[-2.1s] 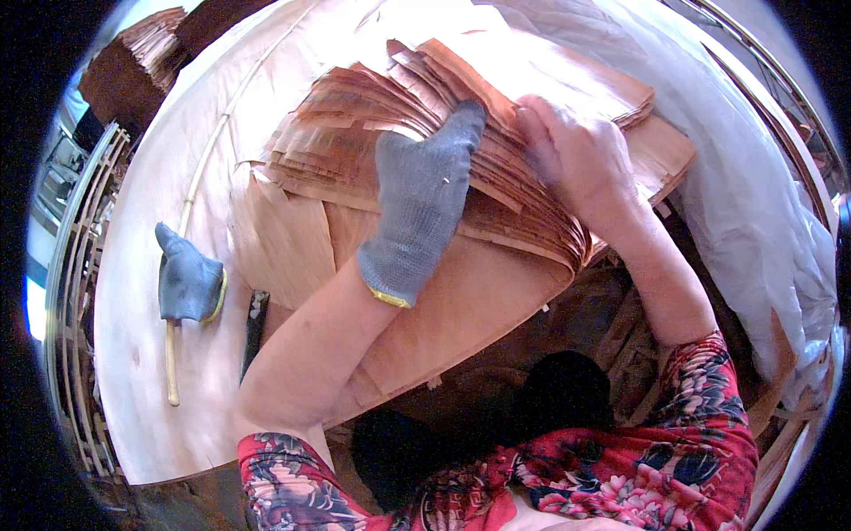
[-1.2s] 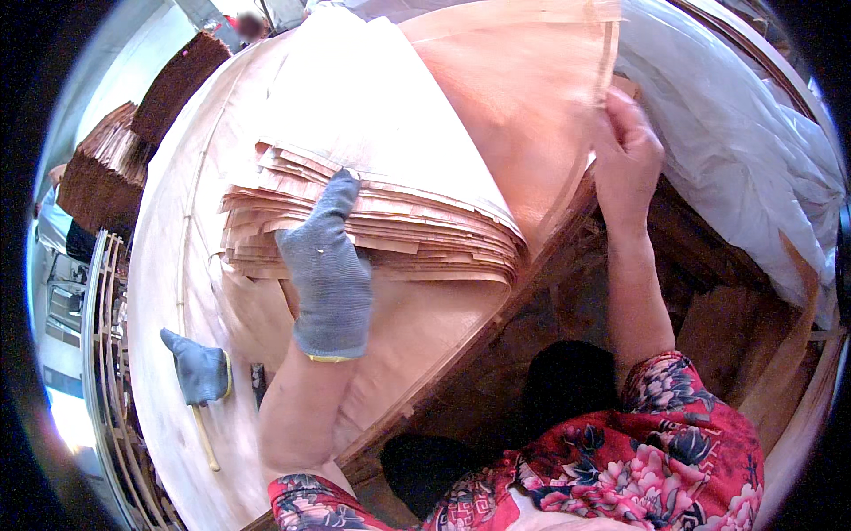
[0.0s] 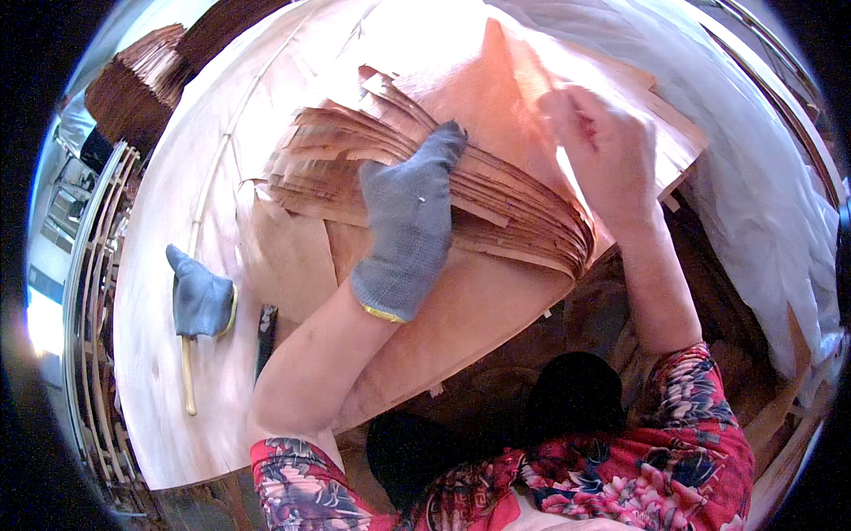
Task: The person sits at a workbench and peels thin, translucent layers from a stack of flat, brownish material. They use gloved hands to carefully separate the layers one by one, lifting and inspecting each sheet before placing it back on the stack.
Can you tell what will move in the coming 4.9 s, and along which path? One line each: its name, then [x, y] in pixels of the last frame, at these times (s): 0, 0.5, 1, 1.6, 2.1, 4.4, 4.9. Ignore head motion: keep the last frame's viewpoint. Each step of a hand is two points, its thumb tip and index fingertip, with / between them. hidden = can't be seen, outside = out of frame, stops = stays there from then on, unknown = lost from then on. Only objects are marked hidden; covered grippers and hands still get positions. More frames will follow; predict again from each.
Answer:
stack of brown veneer sheets: [425, 166] [424, 162] [429, 161] [415, 164] [423, 141] [430, 149] [428, 152]
bunch of thin veneer sheets: hidden hidden hidden [506, 72] [540, 55] [540, 61] [545, 64]
left hand: [455, 139]/[454, 131] [462, 154]/[466, 132] [457, 130]/[450, 120] [467, 150]/[469, 131] [482, 137]/[488, 125] [485, 130]/[481, 118] [479, 132]/[482, 117]
right hand: [555, 106]/[560, 108] [506, 152]/[517, 123] [516, 135]/[526, 123] [528, 135]/[520, 119] [501, 125]/[539, 124] [529, 117]/[537, 90] [510, 131]/[542, 118]

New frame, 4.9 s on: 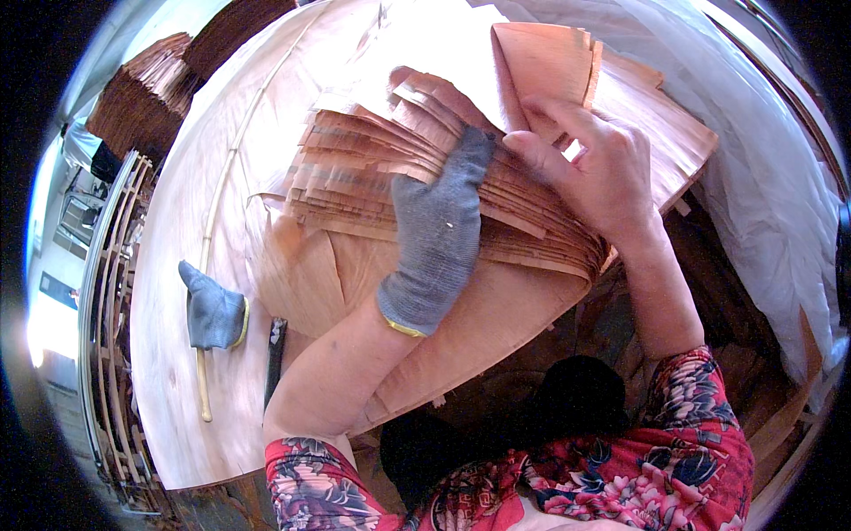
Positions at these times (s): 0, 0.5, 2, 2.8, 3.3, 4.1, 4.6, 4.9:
stack of brown veneer sheets: [428, 166] [424, 163] [422, 165] [417, 160] stops
bunch of thin veneer sheets: [545, 69] [542, 70] [545, 71] [542, 66] [529, 66] [521, 63] [535, 60] [532, 57]
right hand: [510, 142]/[545, 125] [562, 112]/[560, 76] [558, 119]/[542, 95] [516, 125]/[544, 126] [550, 122]/[522, 50] [533, 106]/[521, 63] [504, 136]/[527, 99] [496, 140]/[528, 112]

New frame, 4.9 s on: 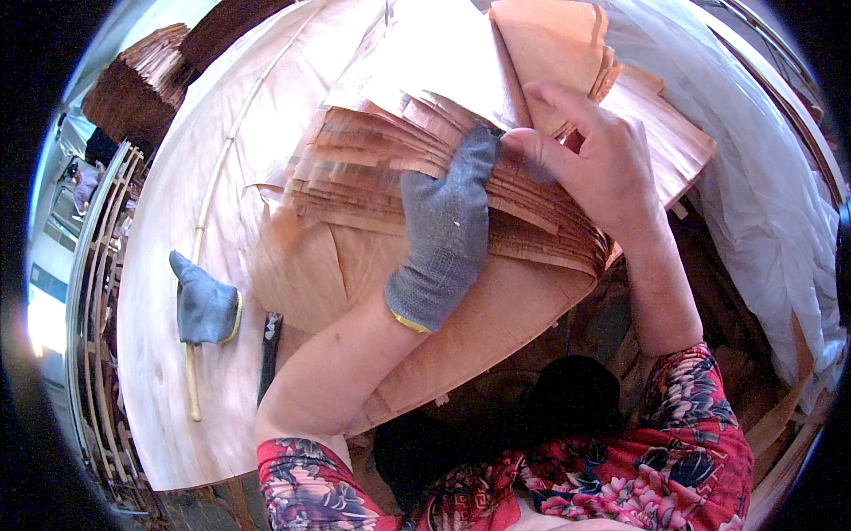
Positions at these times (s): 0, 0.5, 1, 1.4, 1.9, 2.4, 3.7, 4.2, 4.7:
stack of brown veneer sheets: [428, 157] [467, 148] [449, 145] [448, 147] [442, 147] [447, 153] [437, 152] [438, 154] [491, 157]
bunch of thin veneer sheets: [556, 56] [616, 68] [624, 98] [624, 98] [624, 98] hidden hidden hidden hidden
thin veneer sheet: hidden hidden hidden hidden hidden hidden [524, 66] [564, 61] [630, 134]
left hand: [482, 139]/[489, 126] [472, 141]/[469, 132] [494, 139]/[495, 129] [499, 143]/[494, 128] [485, 137]/[485, 125] [488, 139]/[495, 130] [483, 131]/[488, 121] [477, 132]/[488, 123] [469, 169]/[472, 133]
right hand: [515, 134]/[544, 110] [640, 120]/[643, 95] [547, 154]/[558, 129] [529, 160]/[555, 132] [510, 137]/[546, 129] [579, 126]/[569, 86] [535, 132]/[537, 112] [552, 121]/[563, 114] [707, 143]/[725, 120]

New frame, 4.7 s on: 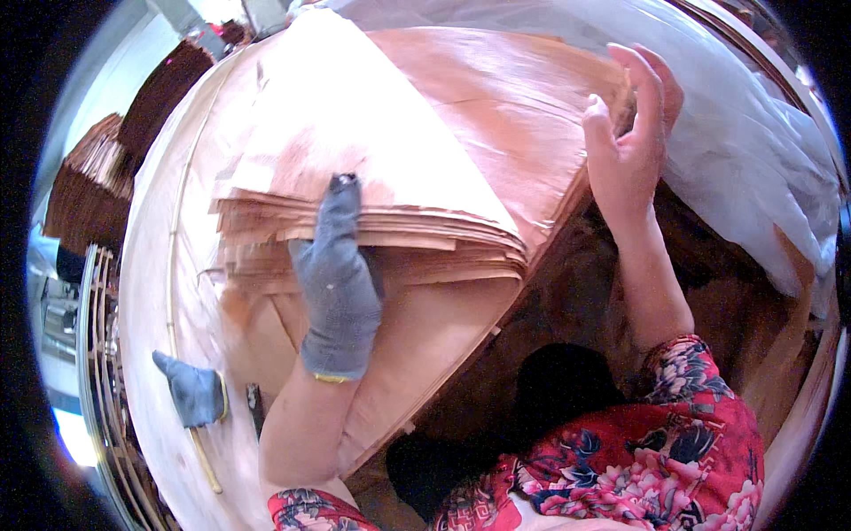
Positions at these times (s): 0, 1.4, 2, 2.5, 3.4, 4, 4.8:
stack of brown veneer sheets: [372, 192] [324, 200] [317, 206] [326, 198] [318, 205] [322, 203] [325, 198]
thin veneer sheet: hidden [350, 92] [393, 92] [404, 80] [448, 75] [448, 75] hidden
left hand: [354, 213]/[347, 176] [357, 188]/[365, 169] [356, 187]/[368, 172] [363, 185]/[366, 169] [368, 185]/[381, 182] [360, 184]/[379, 175] [374, 184]/[381, 173]
right hand: [607, 88]/[619, 55] [410, 162]/[424, 130] [415, 177]/[418, 129] [436, 147]/[438, 125] [410, 182]/[426, 143] [405, 173]/[425, 135] [420, 178]/[422, 134]

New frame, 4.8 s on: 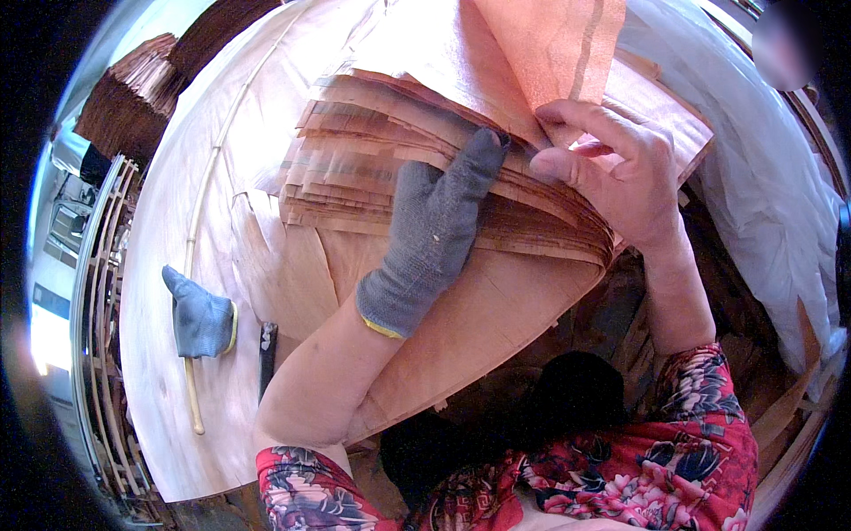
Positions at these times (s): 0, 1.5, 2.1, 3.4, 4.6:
stack of brown veneer sheets: [432, 143] [414, 145] [420, 145] stops
bunch of thin veneer sheets: [558, 53] [548, 36] [557, 41] [571, 45] [580, 54]
right hand: [538, 152]/[546, 113] [508, 124]/[556, 117] [545, 123]/[548, 86] [554, 128]/[552, 85] [545, 147]/[565, 110]

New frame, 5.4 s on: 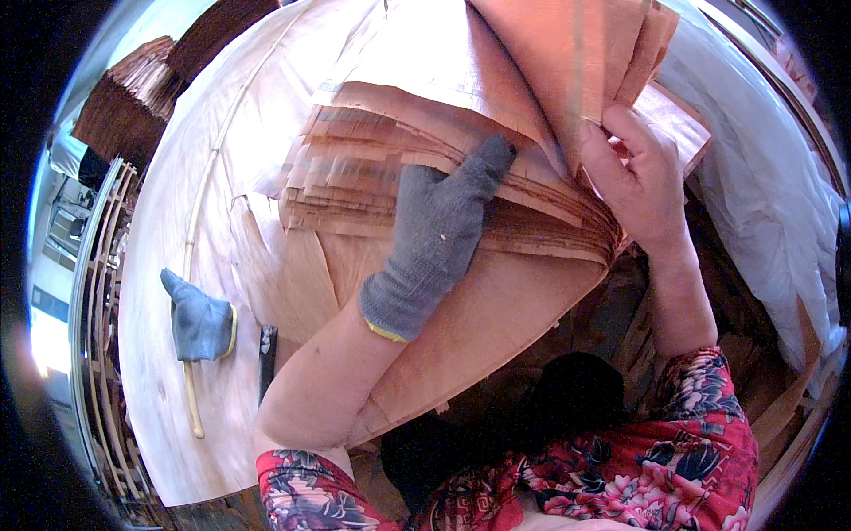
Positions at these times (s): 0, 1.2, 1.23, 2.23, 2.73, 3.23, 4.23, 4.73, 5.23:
stack of brown veneer sheets: [425, 149] [457, 149] [461, 139] [438, 140] [434, 137] [429, 140] [459, 141] [439, 139] [434, 141]
bunch of thin veneer sheets: [578, 64] [607, 81] [607, 81] [607, 81] [607, 81] hidden hidden hidden hidden
thin veneer sheet: hidden hidden hidden hidden [461, 50] [537, 67] [607, 81] [607, 81] hidden
thin veneer sheet: hidden hidden hidden hidden hidden hidden hidden [467, 77] [539, 67]
left hand: [503, 148]/[491, 134] [491, 156]/[484, 138] [494, 156]/[489, 139] [505, 146]/[503, 135] [506, 150]/[512, 145] [505, 153]/[501, 137] [496, 153]/[496, 150] [512, 155]/[508, 144] [502, 153]/[506, 147]
right hand: [583, 134]/[577, 103] [652, 138]/[682, 92] [624, 148]/[646, 96] [549, 164]/[555, 129] [528, 153]/[549, 113] [589, 120]/[593, 57] [606, 148]/[629, 104] [546, 174]/[561, 126] [591, 143]/[594, 123]

